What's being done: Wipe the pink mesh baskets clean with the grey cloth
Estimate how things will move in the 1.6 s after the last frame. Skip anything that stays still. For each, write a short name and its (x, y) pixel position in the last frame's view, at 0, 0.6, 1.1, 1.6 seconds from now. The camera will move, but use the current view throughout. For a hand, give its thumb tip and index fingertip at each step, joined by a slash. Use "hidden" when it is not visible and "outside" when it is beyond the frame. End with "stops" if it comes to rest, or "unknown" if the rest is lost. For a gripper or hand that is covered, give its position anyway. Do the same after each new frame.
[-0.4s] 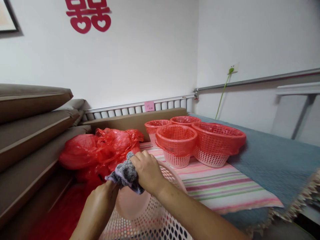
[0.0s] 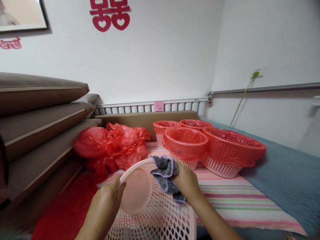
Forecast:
pink mesh basket: (151, 205) (141, 211) (139, 206) (150, 214)
grey cloth with purple trim: (166, 175) (139, 170) (170, 185) (172, 181)
left hand: (121, 182)/(124, 180) (130, 170)/(130, 171) (118, 175)/(114, 186) (128, 181)/(128, 181)
right hand: (173, 168)/(170, 164) (149, 161)/(145, 160) (171, 177)/(170, 173) (176, 177)/(175, 170)

